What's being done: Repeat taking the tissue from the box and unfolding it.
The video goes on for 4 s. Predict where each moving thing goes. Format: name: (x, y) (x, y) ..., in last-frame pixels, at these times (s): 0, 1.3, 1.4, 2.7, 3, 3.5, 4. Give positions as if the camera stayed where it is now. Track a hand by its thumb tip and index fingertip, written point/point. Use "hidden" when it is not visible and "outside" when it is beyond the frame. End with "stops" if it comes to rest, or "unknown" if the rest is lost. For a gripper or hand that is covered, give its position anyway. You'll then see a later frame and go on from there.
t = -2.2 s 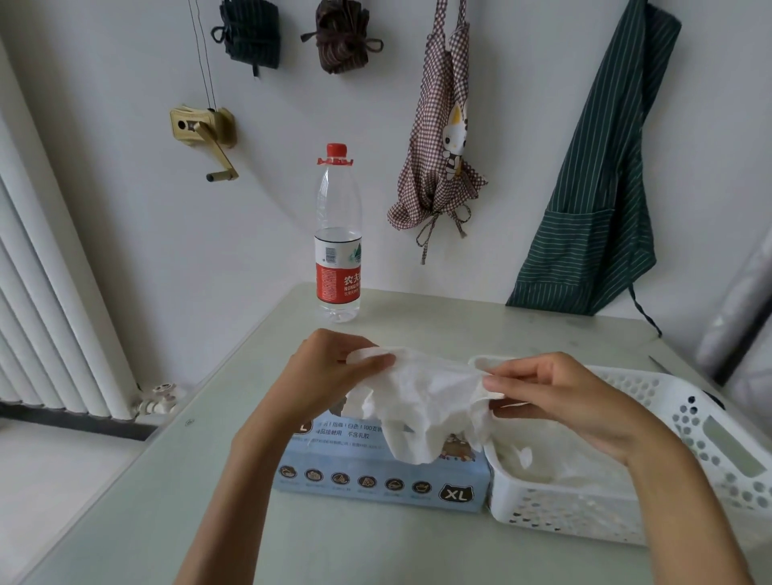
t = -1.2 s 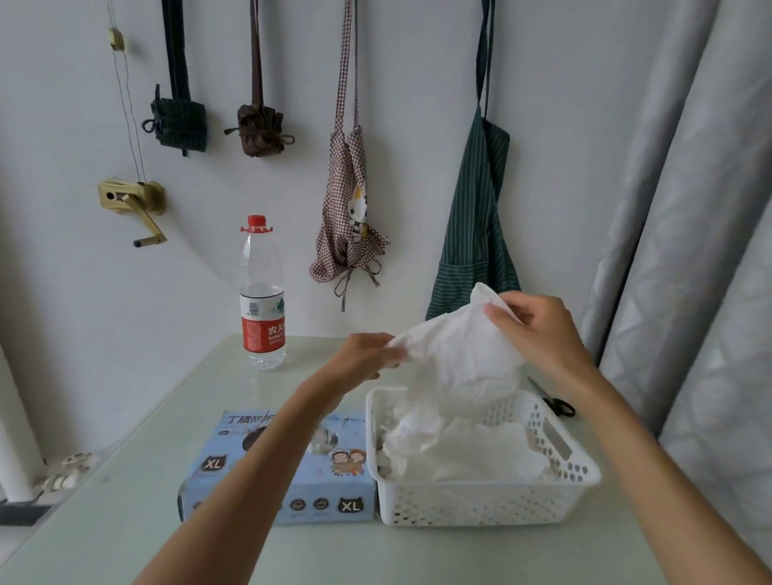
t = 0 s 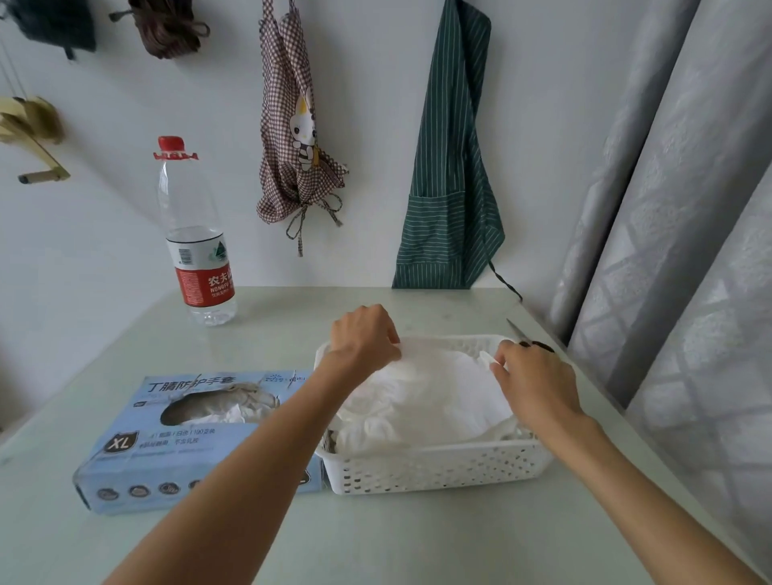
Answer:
white disposable glove: (425, 392) (422, 405) (420, 409) (434, 412) stops
white disposable glove: hidden hidden hidden (211, 389) (218, 383) (238, 380) (276, 360)
left hand: (396, 347)/(396, 337) (402, 444)/(401, 369) (399, 445)/(402, 370) (191, 438)/(174, 377) (199, 420)/(197, 348) (217, 417)/(214, 357) (215, 424)/(210, 370)
right hand: (496, 352)/(501, 352) (448, 443)/(428, 372) (448, 445)/(428, 376) (236, 344)/(232, 343) (232, 332)/(232, 330) (247, 353)/(248, 354) (278, 305)/(291, 320)

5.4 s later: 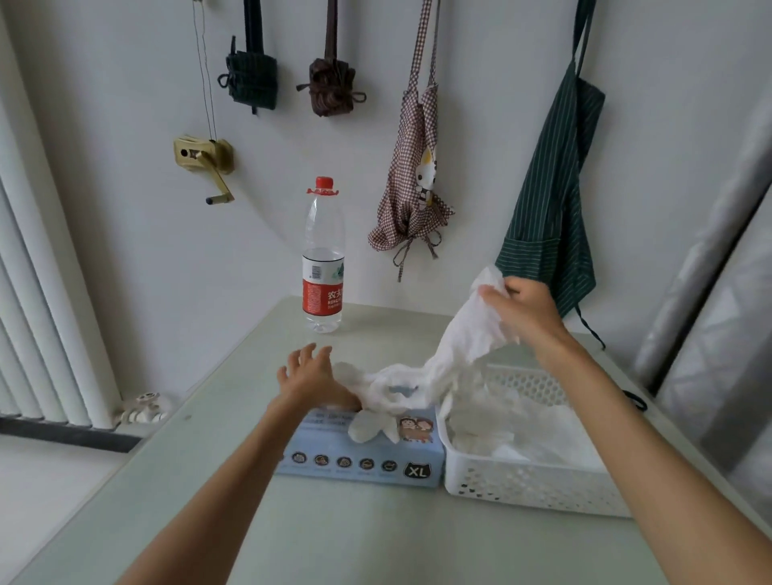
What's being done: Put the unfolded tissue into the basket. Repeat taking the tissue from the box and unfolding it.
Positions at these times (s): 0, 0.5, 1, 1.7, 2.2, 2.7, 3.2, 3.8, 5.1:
white disposable glove: (461, 340) (483, 341) (536, 362) (547, 343) (528, 416) (536, 433) (532, 437) (511, 431) (511, 431)
left hand: (360, 400)/(328, 341) (472, 339)/(457, 287) (496, 345)/(491, 371) (463, 290)/(465, 283) (482, 366)/(481, 363) (536, 392)/(525, 367) (497, 466)/(499, 404) (393, 376)/(380, 344) (359, 410)/(329, 344)
right hand: (482, 288)/(488, 307) (485, 292)/(466, 277) (590, 305)/(575, 308) (636, 294)/(623, 312) (594, 385)/(597, 392) (581, 392)/(577, 376) (567, 476)/(540, 413) (448, 377)/(440, 350) (381, 379)/(380, 372)

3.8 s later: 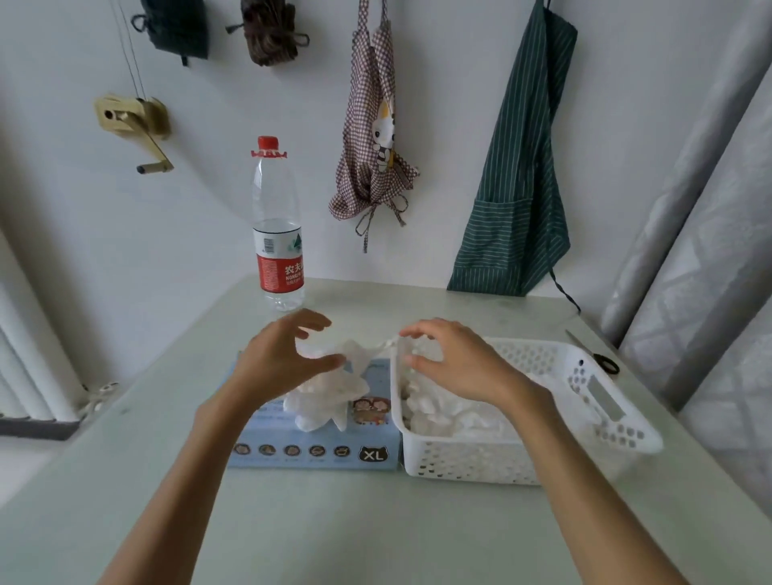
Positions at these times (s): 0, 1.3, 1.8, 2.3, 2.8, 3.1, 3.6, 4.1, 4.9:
white disposable glove: (328, 388) (316, 378) (357, 311) (343, 335) (468, 327) (463, 334) (499, 364) (501, 337) (552, 340)
white disposable glove: hidden hidden (336, 369) (332, 385) (339, 363) (350, 370) stops
left hand: (345, 355)/(331, 320) (312, 393)/(280, 323) (303, 385)/(280, 332) (333, 351)/(313, 323) (307, 368)/(296, 347) (374, 345)/(379, 268) (467, 296)/(465, 303) (460, 309)/(469, 307) (515, 296)/(507, 333)
right hand: (403, 353)/(397, 324) (335, 359)/(335, 351) (384, 286)/(383, 278) (369, 312)/(364, 308) (493, 297)/(471, 292) (486, 300)/(466, 307) (514, 317)/(488, 323) (524, 267)/(521, 272) (584, 248)/(566, 261)

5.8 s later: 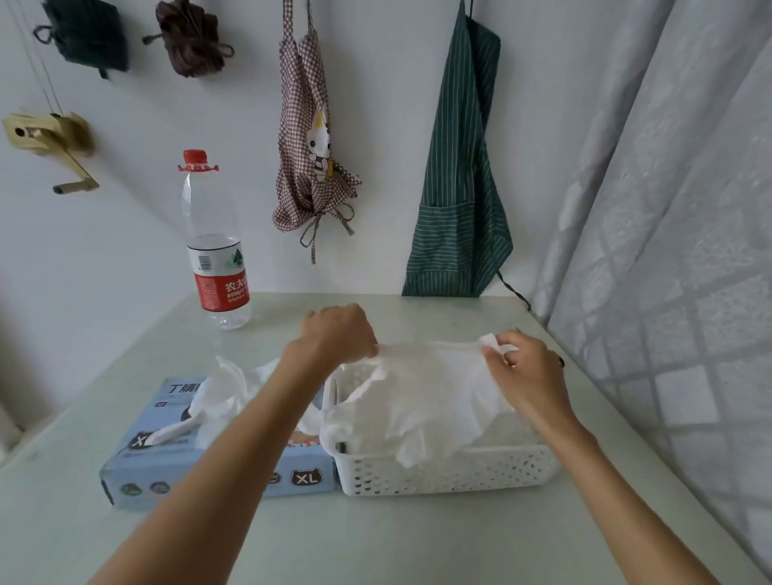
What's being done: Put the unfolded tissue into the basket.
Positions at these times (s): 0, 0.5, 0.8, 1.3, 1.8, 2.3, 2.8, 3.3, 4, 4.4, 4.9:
white disposable glove: (422, 392) (431, 411) (435, 403) (436, 414) (368, 425) stops
white disposable glove: (235, 392) (235, 392) (235, 392) (235, 392) (235, 392) (236, 406) (259, 379) (278, 404) (282, 359) (260, 370) (321, 361)
left hand: (377, 346)/(371, 338) (403, 344)/(406, 329) (438, 429)/(426, 368) (414, 451)/(410, 381) (288, 360)/(307, 347) (231, 417)/(235, 427) (244, 354)/(246, 357) (293, 390)/(289, 375) (266, 335)/(280, 318) (265, 327)/(273, 327) (349, 292)/(356, 296)
right hand: (485, 340)/(486, 351) (482, 366)/(491, 342) (443, 413)/(440, 371) (461, 451)/(448, 385) (413, 373)/(398, 362) (296, 390)/(299, 386) (343, 336)/(339, 334) (357, 433)/(346, 420) (304, 348)/(301, 326) (280, 395)/(279, 357) (341, 326)/(338, 299)

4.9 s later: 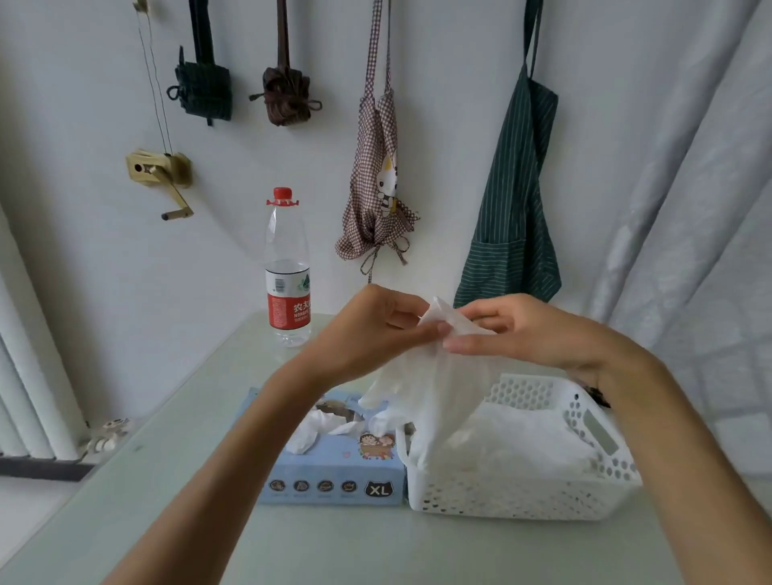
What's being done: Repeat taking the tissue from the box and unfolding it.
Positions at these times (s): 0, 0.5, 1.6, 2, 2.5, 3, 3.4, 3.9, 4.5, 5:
white disposable glove: (437, 380) (527, 374) (475, 432) (485, 438) (499, 438) stops
white disposable glove: (320, 427) (320, 427) (320, 427) (320, 427) (320, 427) (320, 427) (307, 426) (292, 425) (347, 391) (348, 399)
left hand: (447, 323)/(449, 327) (478, 356)/(483, 361) (473, 370)/(468, 368) (497, 366)/(487, 359) (474, 473)/(475, 403) (459, 433)/(460, 409) (399, 399)/(411, 395) (258, 423)/(272, 396) (314, 436)/(311, 359) (319, 366)/(324, 389)
right hand: (445, 352)/(431, 328) (552, 307)/(537, 305) (538, 397)/(532, 392) (547, 403)/(551, 385) (517, 468)/(511, 410) (544, 451)/(525, 408) (507, 419)/(494, 409) (289, 430)/(296, 423) (377, 358)/(360, 364) (345, 387)/(366, 350)

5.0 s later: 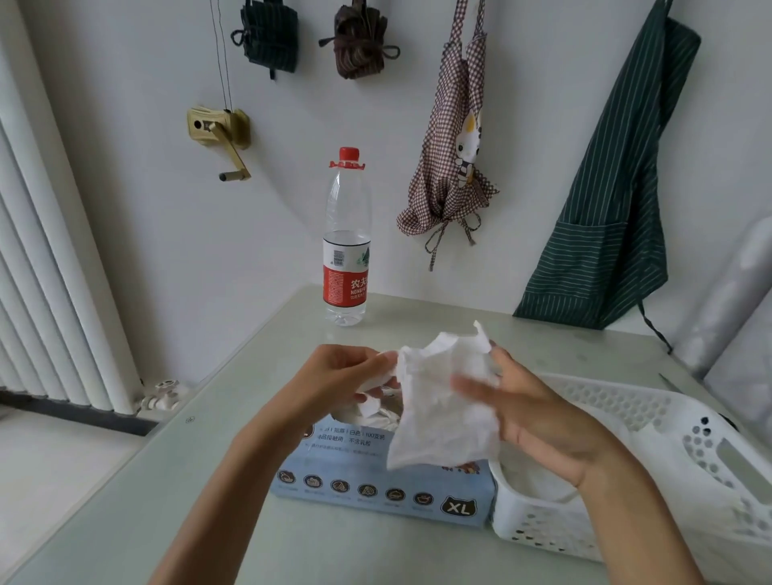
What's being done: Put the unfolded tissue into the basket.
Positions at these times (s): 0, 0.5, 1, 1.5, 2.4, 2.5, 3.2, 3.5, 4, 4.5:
white disposable glove: (444, 400) (431, 432) (433, 459) (546, 379) (716, 403) (724, 406) (586, 407) (594, 452) (604, 463) (599, 463)
left hand: (398, 353)/(403, 381) (408, 376)/(428, 336) (457, 409)/(460, 401) (538, 342)/(530, 338) (672, 367)/(649, 366) (647, 370)/(632, 370) (535, 317)/(530, 317) (567, 384)/(562, 383) (602, 405)/(575, 389) (566, 495)/(554, 420)
right hand: (443, 385)/(449, 338) (441, 448)/(438, 367) (465, 445)/(467, 405) (613, 281)/(588, 289) (708, 273)/(696, 283) (739, 272)/(724, 280) (667, 343)/(681, 384) (674, 410)/(680, 422) (697, 420)/(690, 390) (672, 518)/(617, 441)

